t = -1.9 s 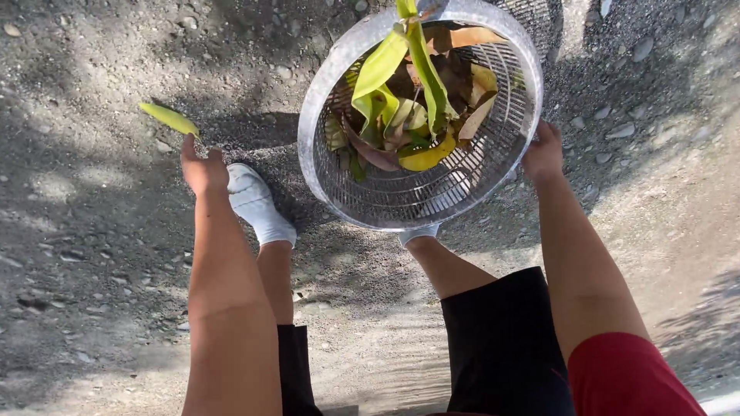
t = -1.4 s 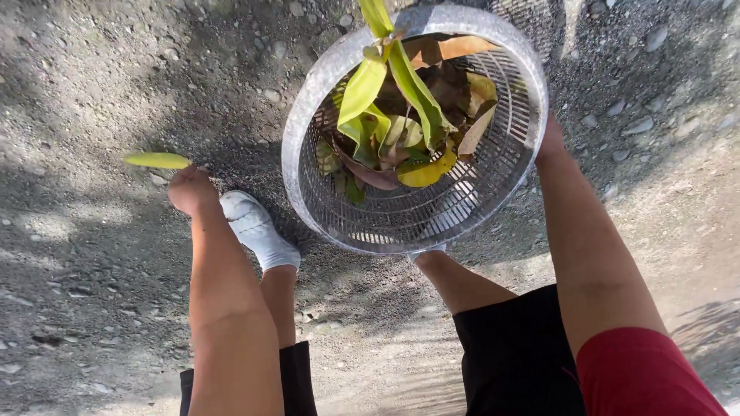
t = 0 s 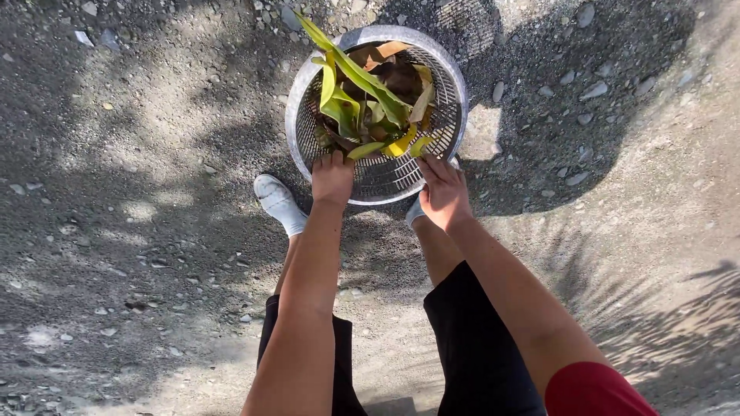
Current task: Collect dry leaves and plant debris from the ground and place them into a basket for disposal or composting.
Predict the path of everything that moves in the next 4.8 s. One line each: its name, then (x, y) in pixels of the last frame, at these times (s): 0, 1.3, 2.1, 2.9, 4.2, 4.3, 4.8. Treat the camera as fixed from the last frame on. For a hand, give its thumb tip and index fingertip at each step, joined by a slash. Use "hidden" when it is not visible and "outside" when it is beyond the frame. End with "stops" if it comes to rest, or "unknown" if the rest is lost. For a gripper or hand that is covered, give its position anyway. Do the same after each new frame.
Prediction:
round gray mesh basket: (376, 116) (371, 199) hidden hidden hidden hidden hidden
small yellow leaf: (421, 146) (398, 252) hidden hidden hidden hidden hidden
left hand: (345, 167)/(344, 166) (306, 248)/(298, 238) (75, 111)/(69, 76) unknown
right hand: (428, 185)/(421, 158) (403, 236)/(414, 227) outside unknown

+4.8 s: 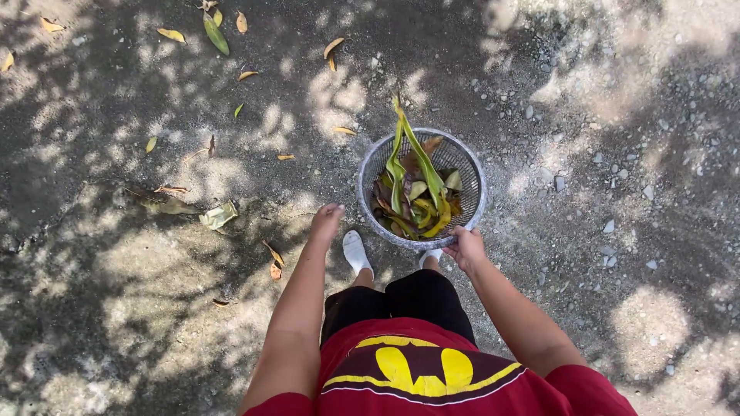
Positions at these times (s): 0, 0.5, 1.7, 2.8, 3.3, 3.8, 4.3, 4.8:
round gray mesh basket: (422, 188) (411, 146) (411, 124) stops
long green-brown leaf: hidden hidden (430, 209) (382, 153) (386, 152) (389, 151) (392, 150) hidden
dry mottled tan leaf: hidden hidden hidden hidden (428, 135) (421, 131) (411, 128) hidden
left hand: (345, 209)/(339, 207) (379, 187)/(371, 186) (373, 171)/(378, 178) (392, 145)/(389, 144) (401, 122)/(400, 122) (399, 145)/(403, 136) (402, 155)/(394, 145) (404, 156)/(404, 142)
right hand: (453, 231)/(460, 229) (469, 164)/(470, 153) (442, 181)/(441, 181) unknown

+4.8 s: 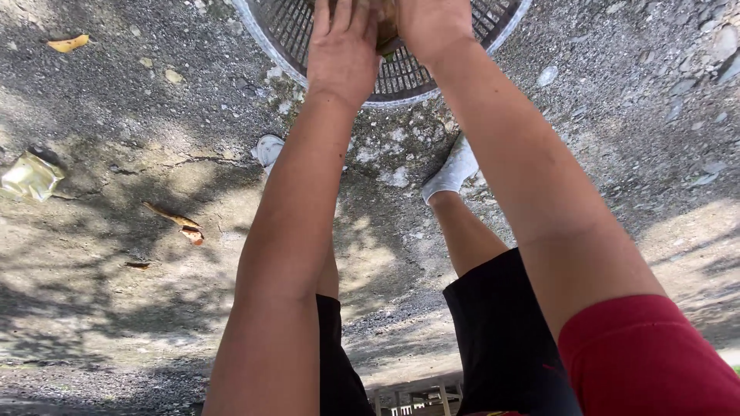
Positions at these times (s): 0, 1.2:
left hand: (377, 52)/outside (378, 135)/(368, 90)

